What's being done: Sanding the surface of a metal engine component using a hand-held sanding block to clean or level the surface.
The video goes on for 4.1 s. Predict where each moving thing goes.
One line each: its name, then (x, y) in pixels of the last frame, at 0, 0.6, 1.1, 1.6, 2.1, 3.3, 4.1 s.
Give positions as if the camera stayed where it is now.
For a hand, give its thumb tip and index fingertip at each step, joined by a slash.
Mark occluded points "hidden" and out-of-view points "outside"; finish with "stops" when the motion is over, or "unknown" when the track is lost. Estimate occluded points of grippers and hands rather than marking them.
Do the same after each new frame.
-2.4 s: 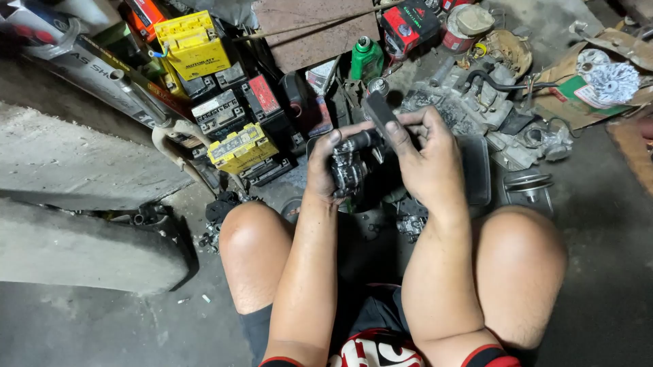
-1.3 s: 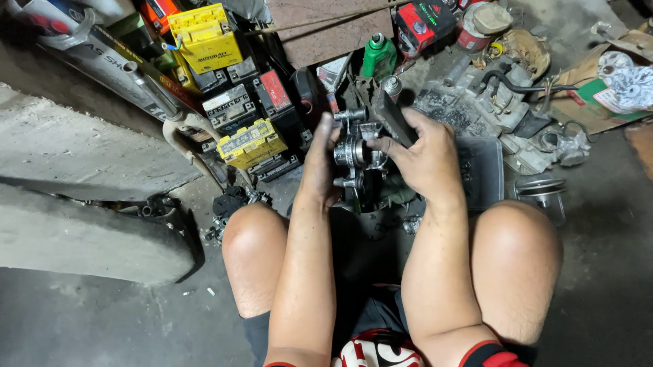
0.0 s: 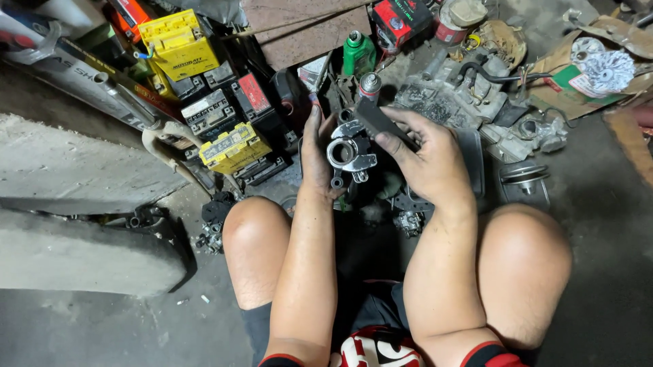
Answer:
black and silver metal engine component: (349, 153) (362, 161) (332, 141) (334, 144) (322, 134) (319, 131) (328, 139)
dark gray sanding block: (384, 124) (380, 139) (377, 142) (382, 127) (364, 132) (362, 124) (371, 118)
left hand: (312, 109)/(335, 111) (341, 118)/(356, 115) (297, 117)/(309, 114) (297, 119)/(307, 118) (282, 121)/(283, 116) (324, 119)/(289, 123) (306, 129)/(296, 97)
right hand: (377, 133)/(381, 112) (374, 149)/(389, 133) (375, 161)/(385, 143) (375, 133)/(388, 115) (369, 142)/(371, 126) (360, 133)/(356, 122) (370, 119)/(363, 113)

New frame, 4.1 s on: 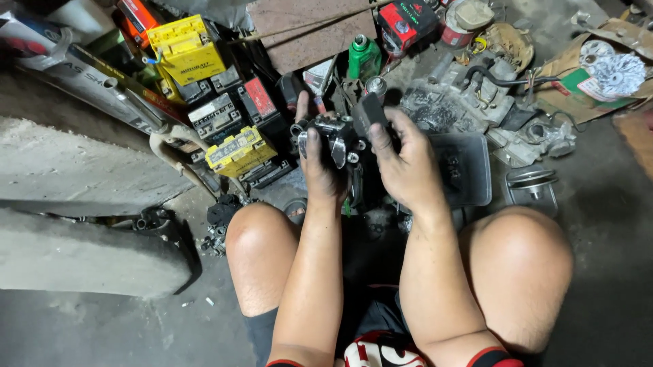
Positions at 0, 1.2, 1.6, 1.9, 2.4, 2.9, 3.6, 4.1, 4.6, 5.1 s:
black and silver metal engine component: (332, 141) (331, 150) (332, 152) (341, 161) (343, 163) (350, 165) (366, 166) (354, 153) (337, 150) (345, 141)
dark gray sanding block: (373, 120) (376, 144) (379, 145) (384, 138) (386, 144) (405, 126) (424, 131) (427, 114) (387, 143) (386, 140)
left hand: (309, 131)/(300, 99) (333, 144)/(307, 86) (336, 146)/(312, 91) (345, 162)/(337, 96) (329, 151)/(361, 103) (343, 159)/(357, 99) (362, 164)/(366, 124) (327, 120)/(349, 119) (298, 127)/(321, 114) (312, 122)/(328, 111)
right hand: (373, 122)/(366, 115) (375, 153)/(377, 136) (377, 151)/(381, 134) (377, 144)/(380, 124) (375, 148)/(378, 128) (402, 128)/(404, 108) (390, 134)/(394, 134) (396, 120)/(408, 110) (353, 159)/(371, 151) (360, 153)/(381, 150)

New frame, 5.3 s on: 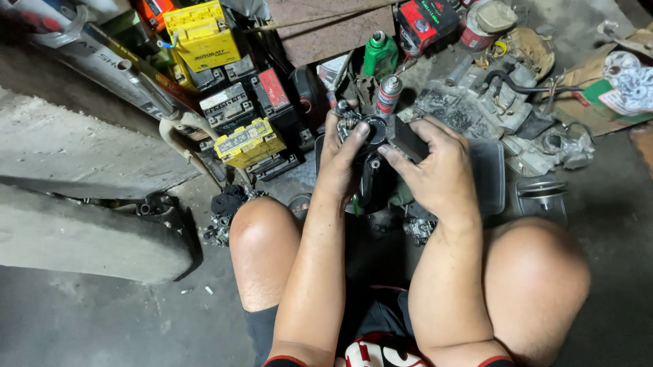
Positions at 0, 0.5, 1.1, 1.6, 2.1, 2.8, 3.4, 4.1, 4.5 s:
black and silver metal engine component: (365, 133) (354, 136) (352, 150) (355, 151) (337, 150) (341, 149) (337, 147) (326, 142) (329, 147)
dark gray sanding block: (406, 139) (401, 143) (400, 126) (378, 137) (359, 137) (364, 143) (356, 136) (344, 124) (357, 138)
left hand: (364, 126)/(351, 101) (365, 132)/(351, 94) (343, 137)/(356, 91) (348, 140)/(353, 91) (320, 137)/(331, 96) (328, 135)/(337, 99) (322, 133)/(330, 100) (307, 124)/(312, 97) (317, 131)/(323, 98)
right hand: (381, 148)/(401, 143) (364, 161)/(384, 141) (399, 144)/(403, 99) (385, 154)/(391, 122) (379, 154)/(390, 127) (378, 168)/(381, 153) (378, 167)/(374, 149) (369, 157)/(363, 141) (372, 159)/(374, 153)

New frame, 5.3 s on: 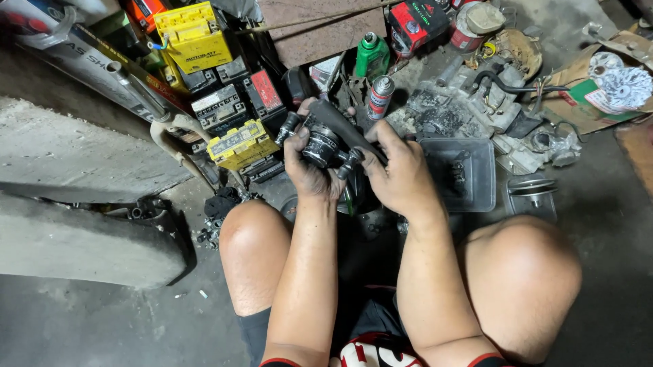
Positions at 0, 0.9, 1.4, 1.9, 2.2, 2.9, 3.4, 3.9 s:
dark gray sanding block: (346, 129) (351, 140) (355, 141) (334, 131) (347, 138) (341, 133) (335, 130) (345, 137)
left hand: (304, 130)/(310, 99) (314, 136)/(320, 100) (319, 135)/(325, 95) (301, 128)/(306, 100) (308, 130)/(314, 101) (309, 128)/(315, 99) (304, 129)/(309, 102) (300, 133)/(306, 96)
right hand: (365, 154)/(363, 148) (364, 162)/(363, 168) (371, 164)/(368, 174) (360, 160)/(352, 146) (364, 162)/(365, 183) (364, 162)/(356, 154) (358, 162)/(353, 159) (360, 155)/(371, 186)

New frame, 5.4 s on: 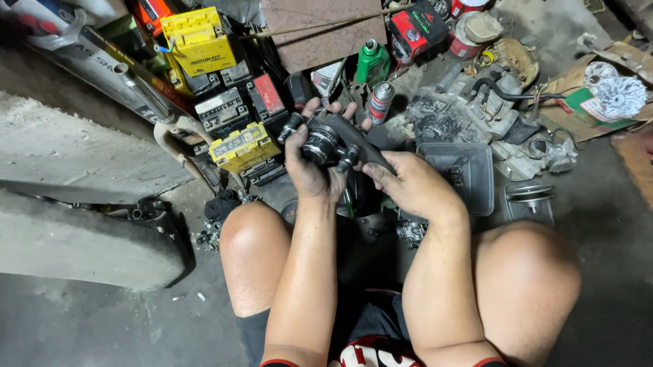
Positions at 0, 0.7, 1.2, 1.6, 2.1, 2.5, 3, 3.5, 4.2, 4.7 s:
black and silver metal engine component: (320, 145) (343, 149) (349, 160) (356, 162) (382, 143) (349, 141) (334, 134) (342, 142) (349, 142) (367, 132)
dark gray sanding block: (357, 143) (378, 138) (392, 112) (421, 105) (433, 101) (384, 125) (362, 157) (372, 144) (406, 110) (405, 110)
left hand: (304, 129)/(317, 98) (333, 136)/(337, 101) (338, 148)/(354, 91) (330, 134)/(348, 118) (357, 127)/(365, 125) (319, 116)/(331, 112) (303, 117)/(316, 111) (312, 122)/(324, 113) (317, 123)/(328, 114) (357, 134)/(347, 105)
right hand: (369, 165)/(378, 189) (398, 158)/(390, 160) (369, 150)/(371, 137) (376, 157)/(384, 135) (376, 149)/(399, 122) (393, 146)/(387, 161) (383, 162)/(383, 185) (391, 150)/(384, 177) (393, 132)/(397, 138) (391, 135)/(397, 145)

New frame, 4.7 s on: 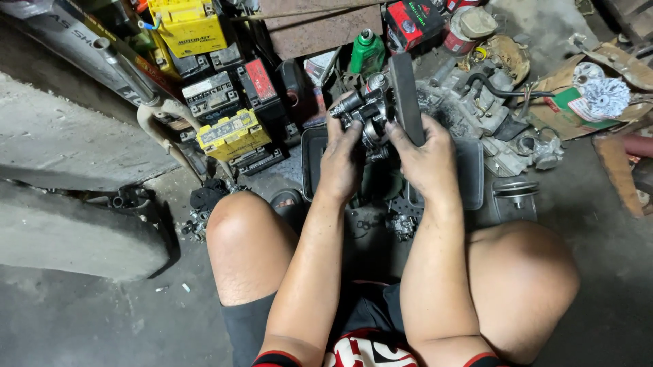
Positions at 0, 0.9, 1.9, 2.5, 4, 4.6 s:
black and silver metal engine component: (367, 120) (405, 127) (395, 137) (369, 120) (336, 142) (355, 137)
dark gray sanding block: (407, 98) (418, 84) (410, 82) (422, 90) (381, 107) (407, 100)
left hand: (358, 121)/(347, 91) (425, 161)/(395, 94) (365, 119)/(382, 100) (371, 118)/(351, 91) (313, 113)/(336, 111) (319, 114)/(344, 104)
right hand: (392, 124)/(397, 135) (415, 127)/(407, 129) (402, 129)/(396, 135) (392, 117)/(393, 123) (391, 133)/(382, 117) (403, 118)/(403, 111)

